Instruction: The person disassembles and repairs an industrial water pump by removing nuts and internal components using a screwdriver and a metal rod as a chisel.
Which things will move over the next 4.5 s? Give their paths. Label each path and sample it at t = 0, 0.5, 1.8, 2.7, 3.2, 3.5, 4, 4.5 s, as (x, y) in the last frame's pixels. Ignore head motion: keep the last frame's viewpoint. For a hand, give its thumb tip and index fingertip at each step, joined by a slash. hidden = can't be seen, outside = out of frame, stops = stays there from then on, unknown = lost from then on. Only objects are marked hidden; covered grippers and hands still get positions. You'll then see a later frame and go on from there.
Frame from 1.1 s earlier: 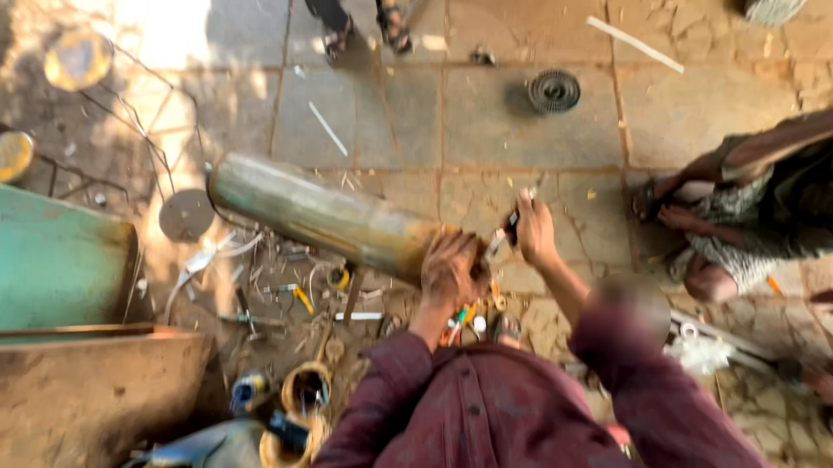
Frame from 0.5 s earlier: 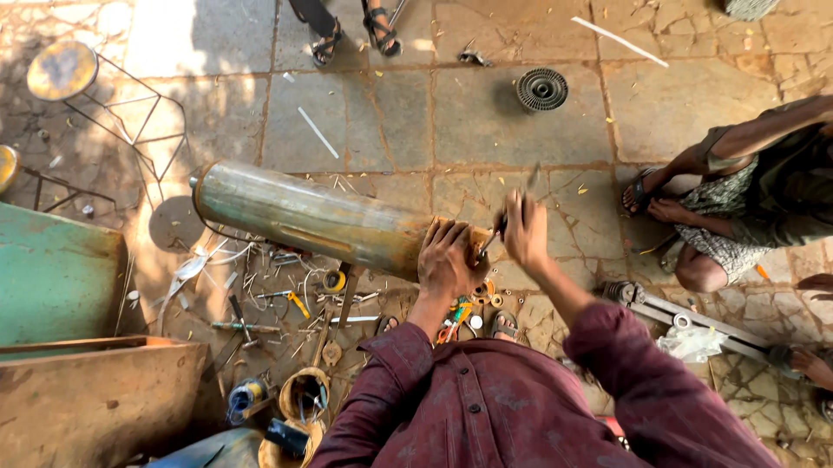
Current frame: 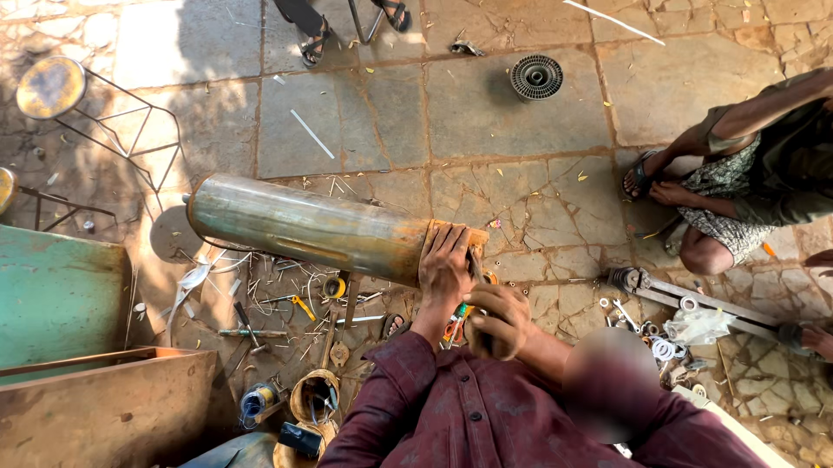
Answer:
long metal wrench with dark handle: (480, 286) (515, 229) (497, 189) (496, 239) (505, 165) (519, 180) (503, 245) (492, 203)
left hand: (475, 257)/(464, 227) (481, 253)/(464, 227) (486, 242)/(471, 210) (479, 225)/(464, 204) (490, 223)/(477, 196) (483, 230)/(465, 203) (484, 228)/(467, 207) (476, 217)/(464, 194)
right hand: (484, 302)/(484, 299) (545, 156)/(530, 161) (526, 113)/(498, 135) (569, 255)/(534, 243) (551, 33)/(531, 68) (558, 81)/(530, 123) (541, 233)/(514, 256) (516, 165)/(539, 149)

